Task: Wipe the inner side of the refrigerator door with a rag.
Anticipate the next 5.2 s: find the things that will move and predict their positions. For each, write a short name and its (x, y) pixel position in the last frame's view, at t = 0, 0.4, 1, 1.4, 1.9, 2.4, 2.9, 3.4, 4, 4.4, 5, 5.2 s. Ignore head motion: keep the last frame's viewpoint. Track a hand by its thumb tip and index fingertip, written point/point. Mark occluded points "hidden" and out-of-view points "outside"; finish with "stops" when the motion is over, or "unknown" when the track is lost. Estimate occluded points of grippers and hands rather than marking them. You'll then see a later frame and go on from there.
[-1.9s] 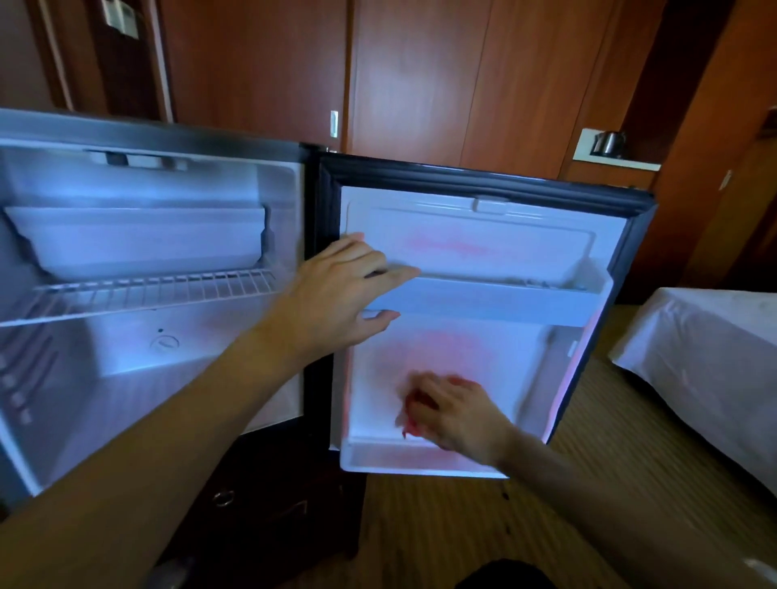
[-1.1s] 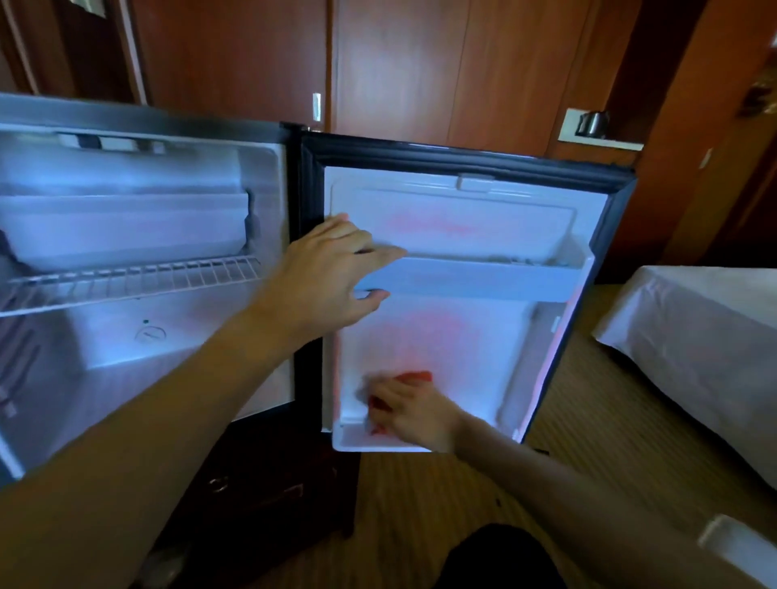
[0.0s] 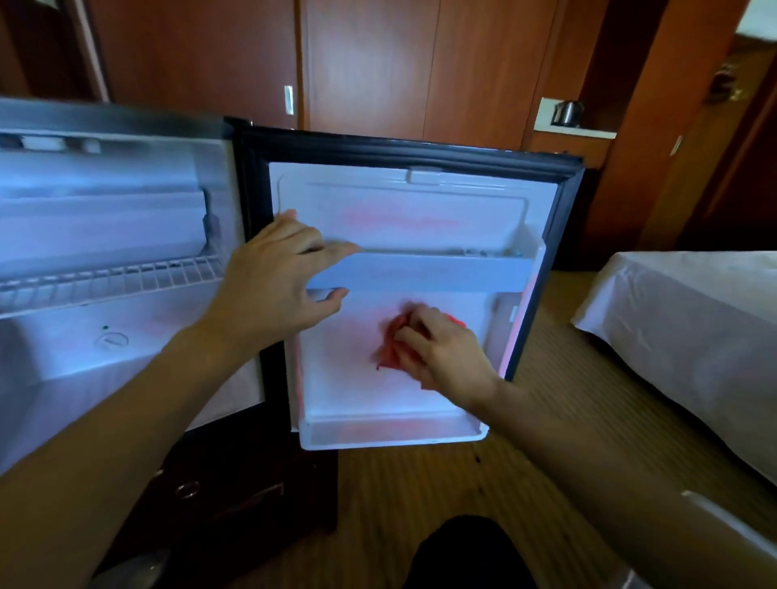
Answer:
red rag: (407, 340) (400, 372) (409, 329) (408, 368) (378, 332) (348, 334) (370, 337) (410, 347) (490, 344) (541, 328) (517, 351) (498, 435)
mini fridge door: (404, 289) (403, 294) (409, 295) (407, 292) (411, 285) (412, 288) (412, 288) (412, 287) (411, 307) (418, 311) (406, 300) (407, 298)
left hand: (338, 285)/(345, 241) (340, 284)/(346, 241) (339, 288)/(343, 246) (345, 285)/(345, 240) (343, 284)/(344, 240) (343, 284)/(347, 240) (343, 285)/(345, 240) (343, 285)/(345, 242) (367, 300)/(353, 259) (465, 308)/(473, 268) (467, 298)/(475, 256) (473, 289)/(480, 248)
right hand: (392, 348)/(398, 342) (389, 383)/(392, 377) (399, 347)/(403, 340) (395, 389)/(395, 383) (365, 352)/(371, 349) (329, 334)/(337, 324) (353, 349)/(363, 343) (405, 345)/(405, 334) (485, 350)/(478, 335) (540, 315)/(538, 299) (515, 333)/(519, 322) (488, 426)/(488, 415)

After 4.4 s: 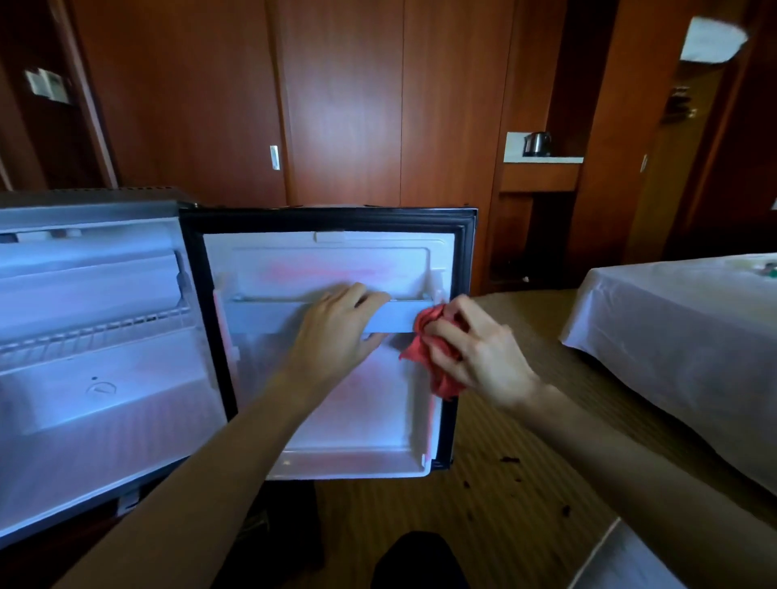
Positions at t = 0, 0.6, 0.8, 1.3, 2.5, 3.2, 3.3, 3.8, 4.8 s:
red rag: (433, 349) (428, 370) (427, 448) (424, 377) (426, 340) (431, 346) (432, 347) (429, 422) (439, 312)
mini fridge door: (335, 342) (328, 334) (329, 332) stops
left hand: (376, 337)/(379, 303) (380, 328)/(383, 293) (384, 320)/(387, 286) stops
right hand: (430, 338)/(430, 325) (424, 355)/(429, 345) (416, 439)/(420, 431) (423, 365)/(428, 355) (427, 345)/(431, 341) (428, 340)/(435, 335) (428, 331)/(434, 325) (425, 422)/(429, 413) (443, 309)/(448, 300)

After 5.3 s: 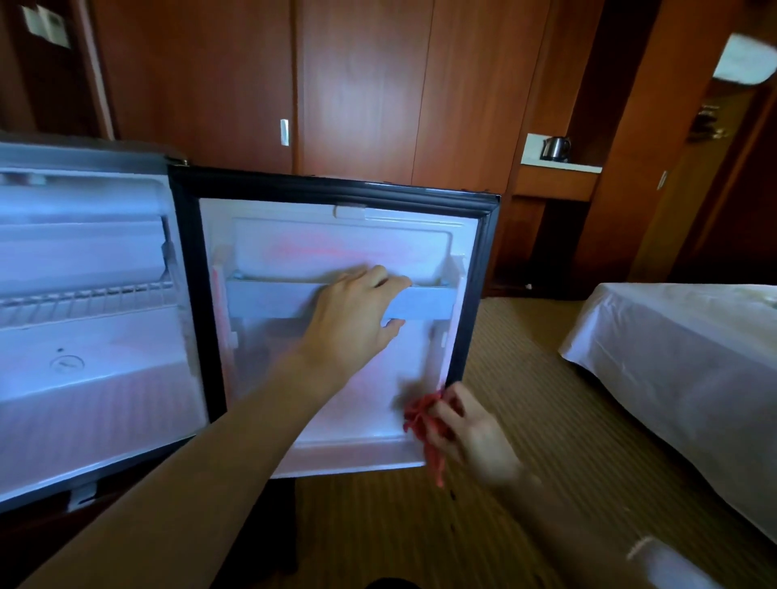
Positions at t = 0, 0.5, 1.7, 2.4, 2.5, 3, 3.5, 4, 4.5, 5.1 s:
red rag: (426, 425) (443, 352) (446, 368) (441, 389) (446, 341) (428, 438) (428, 434) (451, 330) (441, 401) (428, 440)
right hand: (428, 414)/(431, 410) (445, 336)/(453, 332) (444, 363)/(452, 357) (440, 385)/(449, 379) (448, 333)/(459, 330) (424, 424)/(432, 417) (427, 413)/(436, 408) (455, 310)/(466, 307) (439, 397)/(445, 390) (429, 423)/(436, 416)

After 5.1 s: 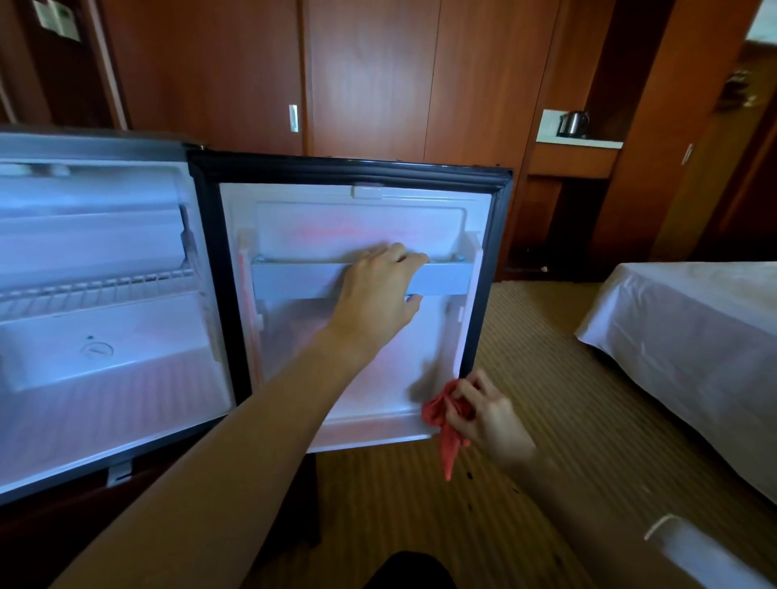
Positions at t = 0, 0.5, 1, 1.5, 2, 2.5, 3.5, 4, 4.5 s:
red rag: (447, 420) (458, 348) (441, 422) (394, 327) (300, 285) (256, 296) (260, 310) (259, 347) (267, 425)
mini fridge door: (354, 301) (356, 301) (354, 295) (355, 303) (343, 293) (333, 286) (318, 289) (326, 292) (327, 285)
left hand: (413, 289)/(420, 254) (412, 292)/(418, 257) (416, 278)/(419, 244) (325, 292)/(334, 215) (232, 286)/(259, 230) (244, 279)/(263, 228) (255, 275)/(262, 235) (255, 255)/(260, 237) (255, 255)/(261, 236)
right hand: (448, 403)/(455, 397) (463, 328)/(471, 322) (437, 412)/(440, 403) (399, 311)/(408, 305) (294, 261)/(304, 252) (253, 268)/(262, 254) (261, 293)/(266, 277) (258, 342)/(262, 324) (264, 421)/(272, 404)

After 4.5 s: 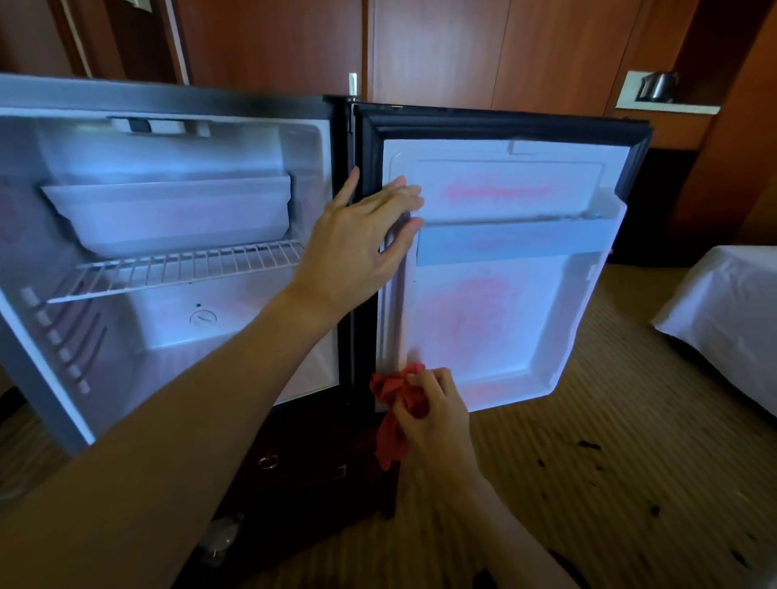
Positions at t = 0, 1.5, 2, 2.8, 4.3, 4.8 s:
red rag: (397, 403) (403, 361) (398, 412) (399, 406) (395, 393) (407, 299)
left hand: (413, 221)/(414, 201) (409, 223)/(409, 209) (409, 225)/(411, 205) (407, 225)/(409, 208) (390, 231)/(416, 199) (389, 218)/(414, 198)
right hand: (392, 399)/(402, 382) (399, 362)/(408, 350) (393, 410)/(398, 394) (391, 407)/(397, 391) (387, 387)/(393, 356) (397, 277)/(406, 256)

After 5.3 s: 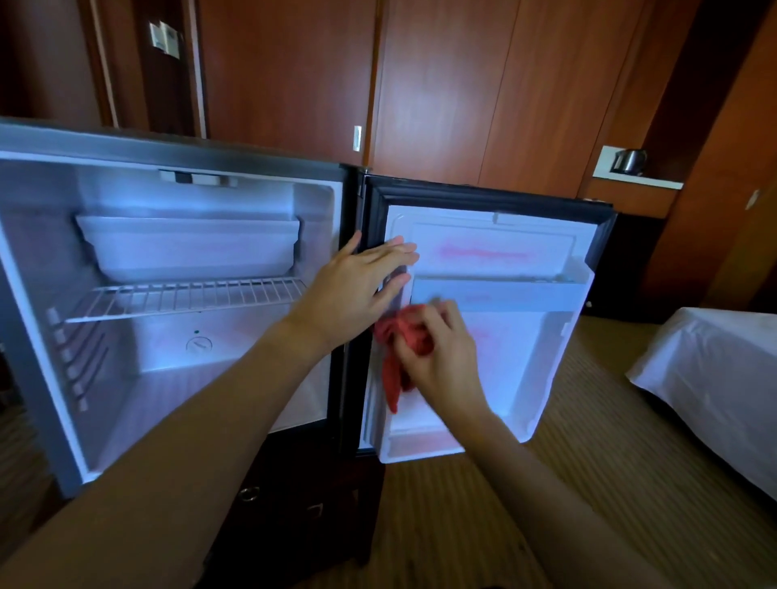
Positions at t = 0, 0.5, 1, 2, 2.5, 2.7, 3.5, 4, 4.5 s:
red rag: (402, 344) (385, 443) (384, 452) (465, 399) (449, 422) (449, 416) (444, 452) (445, 456) (451, 398)
mini fridge door: (476, 318) (476, 316) (477, 316) (495, 334) (488, 331) (490, 331) (492, 335) (496, 337) (499, 342)
left hand: (402, 273)/(413, 253) (403, 274)/(413, 254) (404, 275)/(414, 254) (430, 326)/(444, 280) (419, 316)/(443, 284) (416, 315)/(442, 284) (410, 316)/(438, 288) (407, 315)/(436, 288) (412, 323)/(438, 290)
right hand: (395, 347)/(401, 334) (379, 444)/(379, 426) (381, 454)/(382, 437) (466, 404)/(466, 379) (445, 431)/(448, 402) (451, 414)/(455, 383) (443, 446)/(446, 434) (439, 454)/(444, 449) (436, 420)/(443, 396)

